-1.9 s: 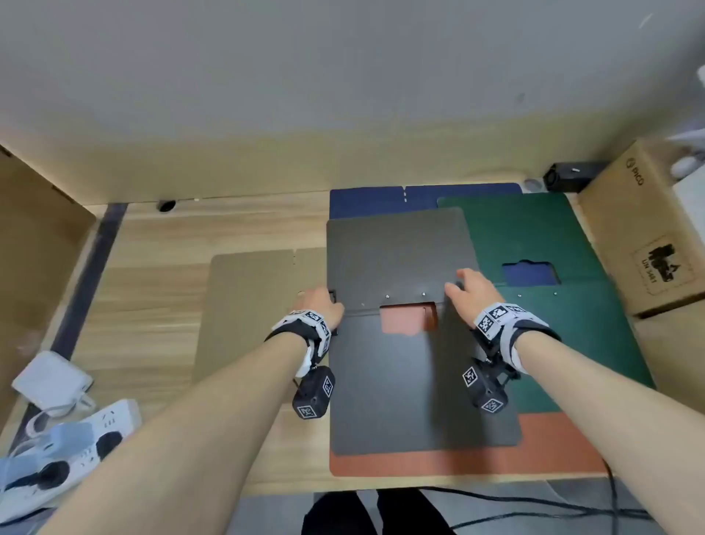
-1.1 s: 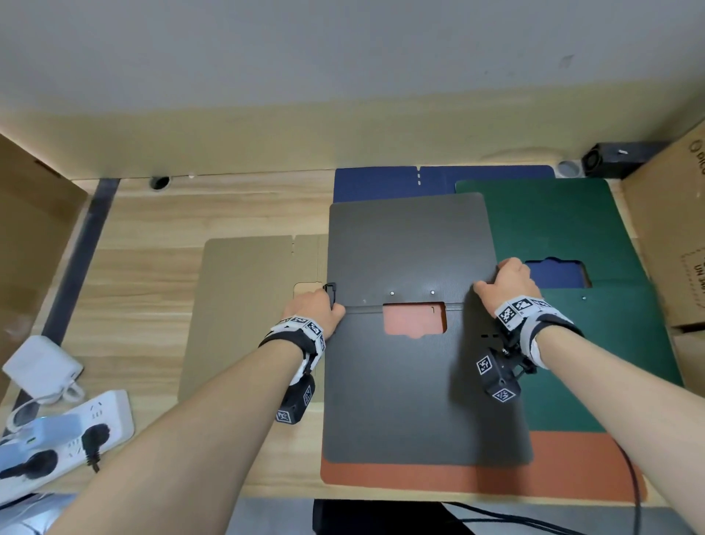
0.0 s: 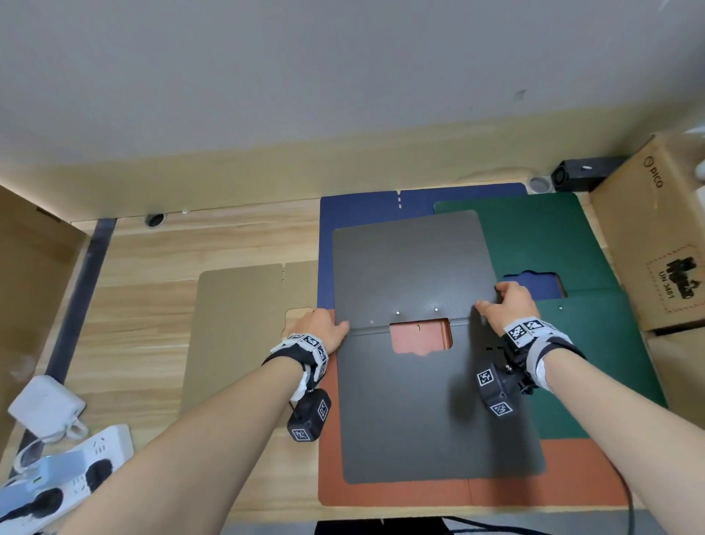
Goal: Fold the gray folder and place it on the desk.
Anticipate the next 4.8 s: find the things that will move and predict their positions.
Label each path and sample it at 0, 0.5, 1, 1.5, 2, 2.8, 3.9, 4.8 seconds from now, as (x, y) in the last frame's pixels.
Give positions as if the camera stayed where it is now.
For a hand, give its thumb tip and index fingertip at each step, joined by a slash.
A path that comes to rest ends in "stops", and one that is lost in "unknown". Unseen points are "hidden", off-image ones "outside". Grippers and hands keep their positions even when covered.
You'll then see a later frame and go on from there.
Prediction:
gray folder: (427, 357) (414, 353) (316, 331) (272, 179) (325, 252) (309, 325) (305, 324) (313, 343)
left hand: (342, 322)/(329, 336) (352, 303)/(339, 320) (279, 255)/(276, 250) (225, 92)/(232, 71) (296, 268)/(308, 266) (307, 398)/(319, 387) (199, 376)/(185, 376) (207, 370)/(190, 374)
right hand: (480, 303)/(499, 288) (478, 310)/(493, 292) (407, 253)/(422, 224) (315, 87)/(309, 13) (366, 262)/(354, 252) (351, 398)/(354, 362) (337, 371)/(345, 321) (353, 390)/(356, 339)

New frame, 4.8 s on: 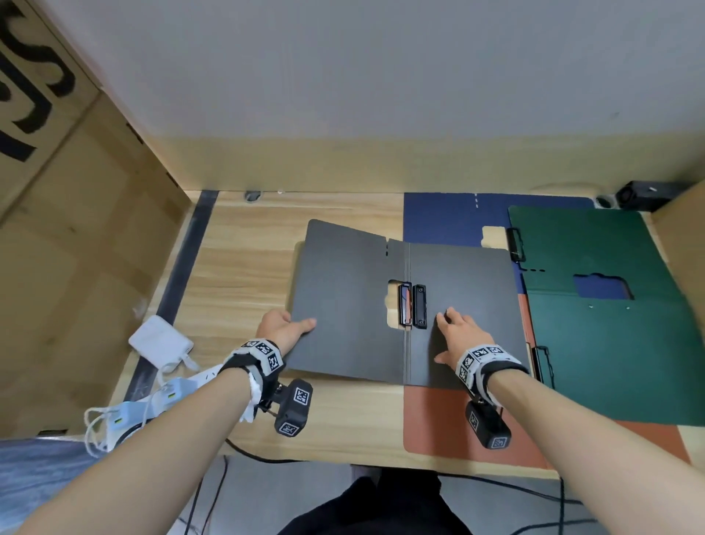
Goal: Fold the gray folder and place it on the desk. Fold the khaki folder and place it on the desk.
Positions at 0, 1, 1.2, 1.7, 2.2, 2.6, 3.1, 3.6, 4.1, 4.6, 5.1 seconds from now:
gray folder: (408, 311) (525, 297) (515, 300) (495, 292) (475, 291) (468, 294) (468, 292) (468, 291) (467, 291) (447, 278) (447, 278)
khaki folder: (295, 270) (295, 270) (295, 270) (295, 270) (350, 295) (348, 293) (347, 291) (349, 288) (340, 294) (343, 304) (323, 287)
left hand: (319, 320)/(296, 326) (451, 306)/(449, 317) (427, 310)/(430, 316) (416, 298)/(402, 302) (410, 301)/(404, 302) (413, 302)/(394, 302) (411, 303)/(397, 308) (410, 299)/(398, 311) (388, 299)/(371, 307) (270, 310)/(252, 296) (246, 283)/(236, 281)
right hand: (438, 357)/(440, 314) (535, 319)/(535, 310) (529, 328)/(524, 319) (480, 311)/(479, 286) (444, 324)/(477, 286) (443, 326)/(476, 286) (447, 328)/(479, 285) (448, 328)/(479, 285) (446, 326)/(479, 284) (381, 349)/(388, 297) (352, 330)/(360, 281)

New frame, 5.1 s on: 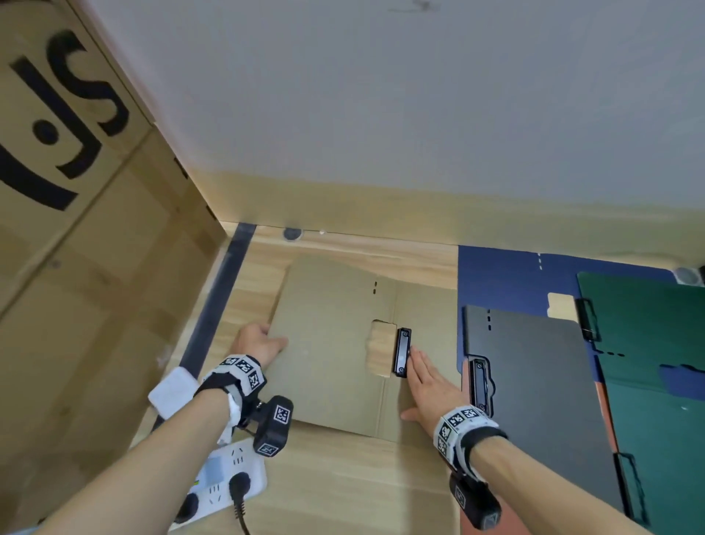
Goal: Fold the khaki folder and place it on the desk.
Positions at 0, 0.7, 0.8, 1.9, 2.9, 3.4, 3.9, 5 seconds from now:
khaki folder: (369, 353) (372, 339) (385, 343) (382, 321) (555, 405) (537, 402) (530, 398) (375, 348)
left hand: (285, 342)/(272, 336) (319, 304)/(318, 308) (360, 292)/(351, 309) (340, 318)/(323, 323) (508, 429)/(493, 449) (495, 425)/(470, 432) (506, 423)/(480, 424) (332, 362)/(318, 348)
right hand: (400, 409)/(410, 350) (402, 353)/(409, 326) (425, 348)/(427, 332) (421, 358)/(437, 345) (612, 414)/(622, 414) (581, 414)/(607, 420) (578, 412)/(607, 417) (410, 370)/(431, 364)

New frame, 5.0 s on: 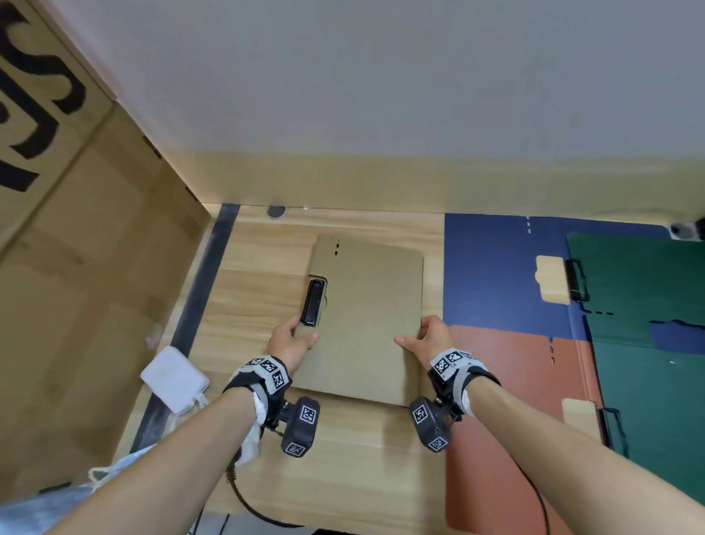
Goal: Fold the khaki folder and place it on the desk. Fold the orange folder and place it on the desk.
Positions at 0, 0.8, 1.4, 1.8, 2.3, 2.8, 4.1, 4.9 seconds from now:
khaki folder: (361, 320) (347, 314) (341, 311) stops
orange folder: (529, 414) (529, 414) (529, 414) (554, 442) (560, 440) (544, 431) (513, 407) (447, 361)
green folder: (650, 353) (650, 353) (650, 353) (664, 357) (657, 356) (655, 356) (646, 355) (646, 355)
left hand: (317, 335)/(304, 322) (313, 321)/(303, 302) (510, 378)/(521, 371) (636, 435)/(605, 435) (631, 434)/(604, 432) (597, 425)/(570, 434) (421, 358)/(396, 347) (393, 312)/(389, 289)
right hand: (395, 338)/(416, 332) (431, 338)/(438, 320) (635, 408)/(631, 388) (642, 365)/(654, 345) (629, 374)/(652, 343) (634, 377)/(652, 346) (590, 408)/(581, 395) (516, 374)/(514, 357)

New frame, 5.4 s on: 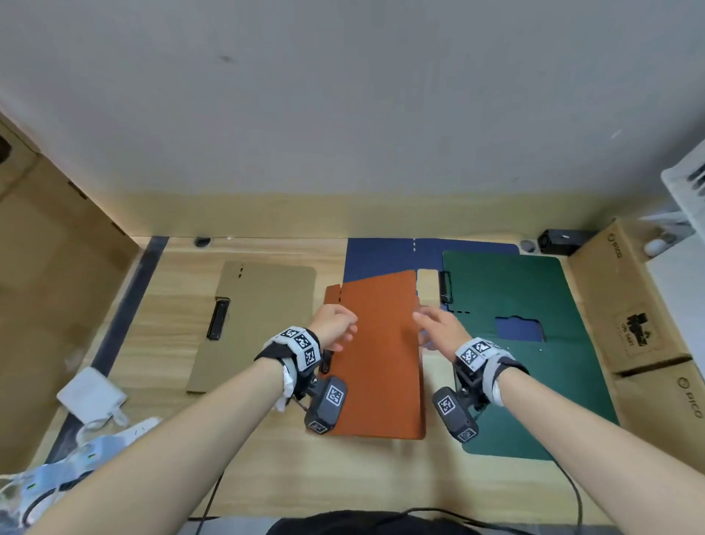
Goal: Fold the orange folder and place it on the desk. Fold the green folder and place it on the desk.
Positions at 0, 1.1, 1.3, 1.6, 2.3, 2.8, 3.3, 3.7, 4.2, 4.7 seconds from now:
orange folder: (377, 355) (306, 338) (270, 330) (261, 327) (262, 328) (259, 326) (255, 318) stops
green folder: (523, 347) (523, 347) (523, 347) (523, 347) (523, 347) (523, 347) (523, 347) (521, 364) (501, 389) (499, 394)
navy blue folder: (408, 257) (408, 257) (408, 257) (408, 257) (408, 257) (408, 257) (408, 257) (411, 291) (405, 304) (428, 289)
left hand: (350, 318)/(358, 321) (258, 330)/(255, 326) (222, 326)/(214, 320) (205, 334)/(204, 316) (211, 334)/(211, 314) (221, 320)/(216, 310) (344, 320)/(346, 302) (369, 350)/(373, 330) (373, 355)/(363, 355) (435, 315)/(416, 324)
right hand: (414, 313)/(412, 315) (340, 341)/(348, 336) (303, 333)/(311, 324) (292, 326)/(302, 321) (294, 333)/(310, 315) (302, 333)/(319, 314) (445, 337)/(454, 325) (482, 344)/(495, 337) (461, 360)/(479, 356) (460, 364)/(476, 361)

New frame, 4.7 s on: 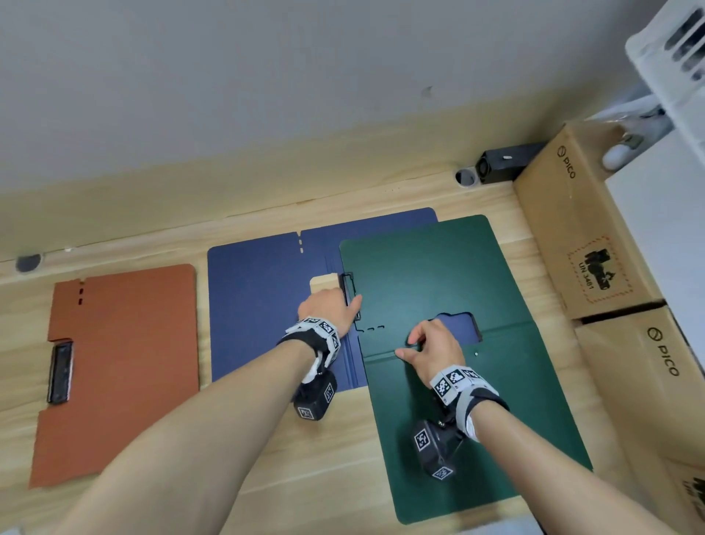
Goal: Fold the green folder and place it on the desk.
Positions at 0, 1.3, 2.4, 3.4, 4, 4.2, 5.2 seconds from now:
green folder: (454, 355) (354, 360) (219, 475) outside outside outside outside
navy blue folder: (303, 303) (372, 288) stops
left hand: (358, 297)/(336, 313) (269, 350)/(326, 309) (256, 371)/(293, 326) (121, 321)/(120, 336) (149, 328)/(159, 319) (141, 341)/(154, 325) (115, 431)/(104, 442)
right hand: (396, 352)/(414, 347) (360, 361)/(346, 333) (382, 380)/(364, 337) (289, 290)/(280, 259) (264, 403)/(263, 353) (262, 403)/(266, 357) (251, 413)/(266, 359)

